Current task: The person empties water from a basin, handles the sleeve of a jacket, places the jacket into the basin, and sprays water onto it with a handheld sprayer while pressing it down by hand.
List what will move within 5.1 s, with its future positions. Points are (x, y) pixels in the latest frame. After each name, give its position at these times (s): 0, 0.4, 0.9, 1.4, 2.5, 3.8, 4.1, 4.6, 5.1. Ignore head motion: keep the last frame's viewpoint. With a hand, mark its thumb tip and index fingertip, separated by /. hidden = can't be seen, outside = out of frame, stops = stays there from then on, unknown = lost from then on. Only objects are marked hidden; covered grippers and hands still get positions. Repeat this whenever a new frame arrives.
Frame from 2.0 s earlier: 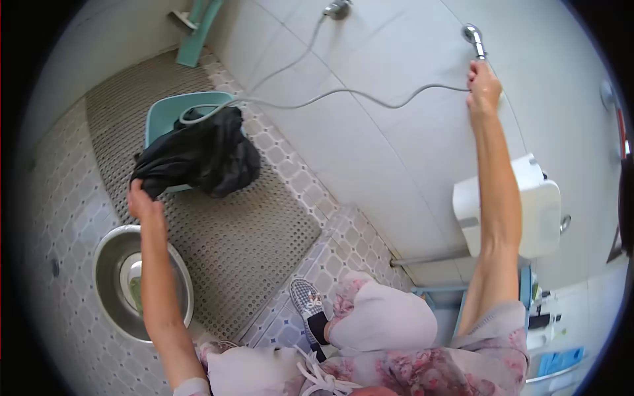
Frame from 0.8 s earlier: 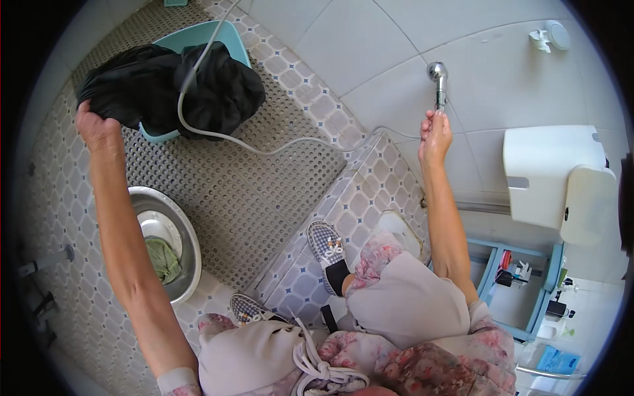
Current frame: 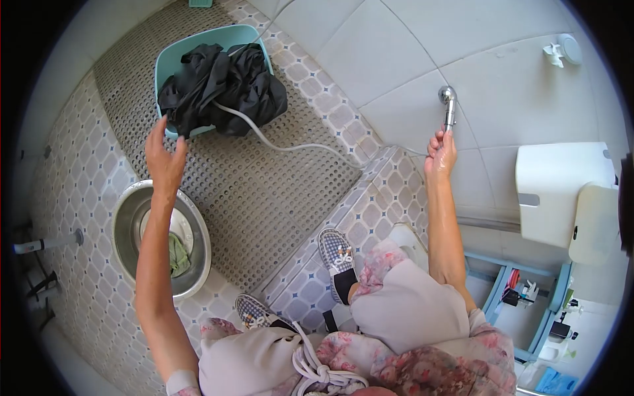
chrome handheld sprayer with hose: (449, 109) (426, 106) (151, 200) (66, 285) (131, 249) (115, 273) (119, 273) (123, 268) (170, 242)
left hand: (179, 139)/(163, 118) (157, 219)/(146, 209) (184, 219)/(184, 212) (174, 234)/(180, 229) (139, 247)/(148, 240) (129, 260)/(139, 248) (131, 263)/(141, 251) (143, 251)/(152, 240) (220, 227)/(223, 218)
right hand: (451, 130)/(443, 125) (433, 127)/(426, 123) (281, 148)/(264, 148) (154, 216)/(154, 219) outside (226, 185)/(219, 181) (254, 174)/(254, 170) (342, 152)/(347, 146) (292, 196)/(280, 182)

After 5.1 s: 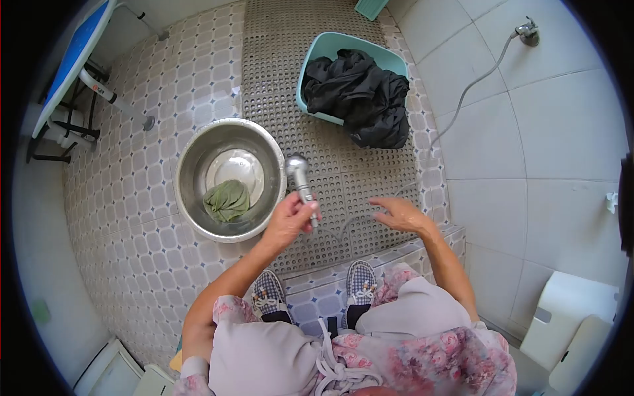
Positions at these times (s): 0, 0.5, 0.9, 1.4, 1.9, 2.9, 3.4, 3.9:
black jacket: (357, 96) (357, 96) (357, 96) (357, 96) (357, 96) (367, 160) (364, 160) (360, 161)
teal plastic basin: (352, 79) (352, 79) (352, 79) (352, 79) (352, 79) (357, 143) (365, 157) (362, 158)
chrome handheld sprayer with hose: (302, 183) (378, 197) (453, 241) (452, 257) (465, 243) stops
left hand: (313, 203)/(317, 198) (336, 225)/(335, 206) (290, 207)/(294, 201) (292, 196)/(295, 192) (299, 118)/(293, 110) (337, 189)/(325, 184) (349, 206)/(344, 162) (320, 189)/(304, 169)
right hand: (377, 217)/(372, 201) (379, 208)/(369, 210) (461, 244)/(451, 242) (443, 265)/(444, 271) (421, 156)/(415, 163) (421, 168)/(415, 169) (376, 179)/(392, 150) (405, 147)/(412, 135)

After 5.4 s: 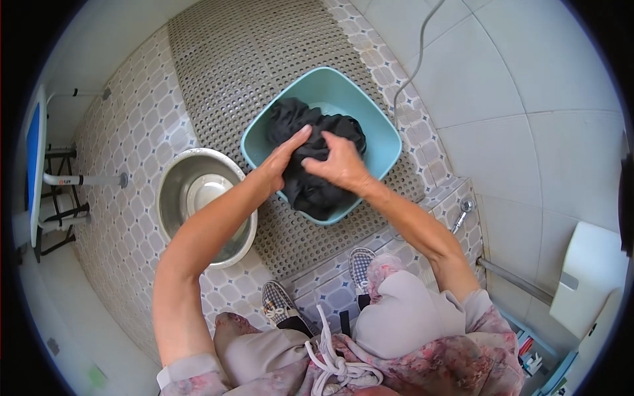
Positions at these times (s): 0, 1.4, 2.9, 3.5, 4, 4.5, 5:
black jacket: (315, 156) (175, 214) (184, 195) (179, 201) stops
left hand: (308, 126)/(320, 137) (137, 230)/(148, 213) (110, 215)/(122, 204) (109, 225)/(122, 216) (114, 228)/(127, 223) (113, 226)/(127, 221) (111, 235)/(125, 229)
right hand: (307, 161)/(317, 141) (352, 136)/(349, 140) (299, 127)/(292, 139) (320, 137)/(312, 140) (320, 127)/(317, 127) (258, 171)/(248, 181) (360, 160)/(364, 164)

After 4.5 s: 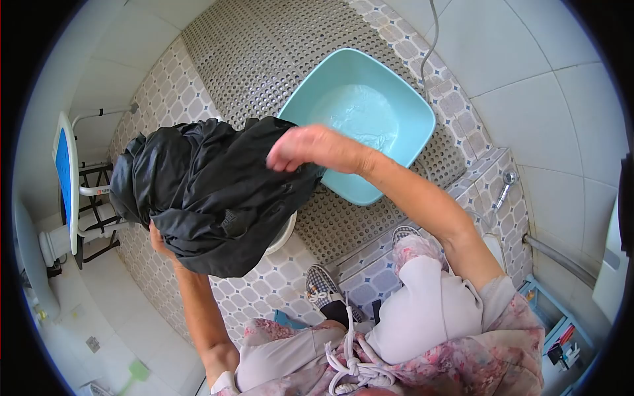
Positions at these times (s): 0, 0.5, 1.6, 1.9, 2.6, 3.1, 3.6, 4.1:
left hand: (151, 221)/(165, 216) (150, 231)/(163, 223) (150, 234)/(163, 225) (154, 234)/(166, 225) (152, 237)/(164, 227) (153, 239)/(164, 228) (153, 235)/(166, 225) (156, 240)/(166, 226)
right hand: (283, 150)/(276, 162) (393, 134)/(399, 138) (398, 136)/(398, 136) (399, 133)/(399, 134) (397, 131)/(397, 131) (394, 120)/(394, 121) (317, 122)/(309, 136) (347, 132)/(336, 131)

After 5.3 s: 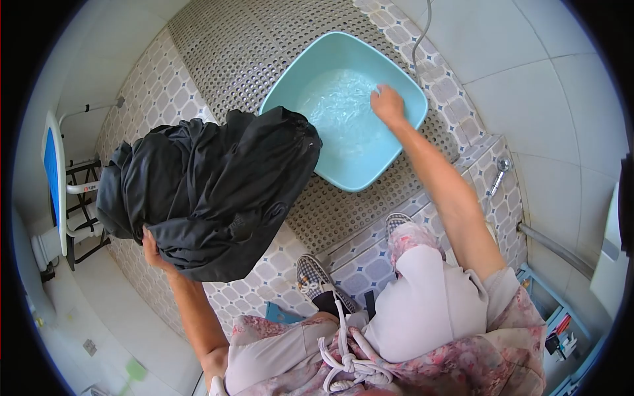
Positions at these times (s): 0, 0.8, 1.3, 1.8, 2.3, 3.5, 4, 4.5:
black jacket: (208, 192) (209, 191) (209, 193) (210, 193) (208, 195) (216, 188) (220, 188) (231, 176)
left hand: (147, 232)/(154, 221) (146, 231)/(154, 219) (156, 233)/(150, 222) (151, 236)/(157, 222) (149, 236)/(154, 221) (151, 220)/(159, 197) (158, 211)/(169, 191) (165, 198)/(178, 180)
right hand: (374, 88)/(378, 90) (373, 95)/(377, 103) (382, 93)/(381, 99) (348, 105)/(341, 115) (332, 126)/(331, 121) (270, 215)/(266, 211) (234, 108)/(238, 108) (279, 74)/(276, 78)

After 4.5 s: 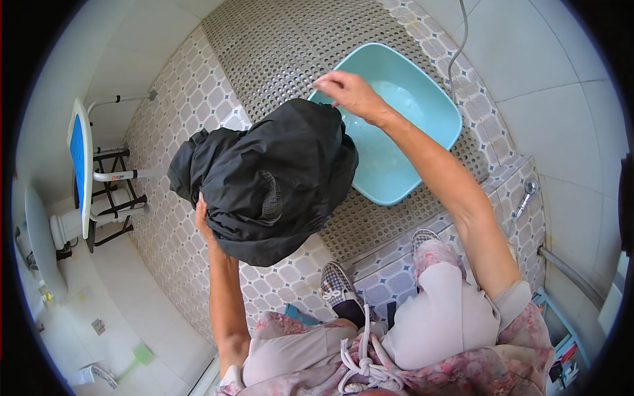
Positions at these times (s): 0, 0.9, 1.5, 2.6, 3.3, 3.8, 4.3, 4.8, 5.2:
black jacket: (266, 180) (267, 180) (267, 183) (264, 186) (263, 186) (263, 187) (263, 188) (252, 187) (193, 187)
left hand: (198, 197)/(212, 180) (201, 196)/(214, 176) (205, 197)/(217, 179) (204, 208)/(215, 192) (191, 212)/(201, 195) (191, 213)/(202, 195) (195, 210)/(206, 194) (179, 215)/(189, 190) (142, 230)/(133, 209)
right hand: (320, 84)/(316, 87) (339, 102)/(318, 120) (381, 109)/(371, 117) (338, 142)/(336, 124) (425, 105)/(415, 108) (424, 106)/(415, 109) (342, 110)/(331, 120) (388, 131)/(386, 128) (388, 154)/(387, 152)

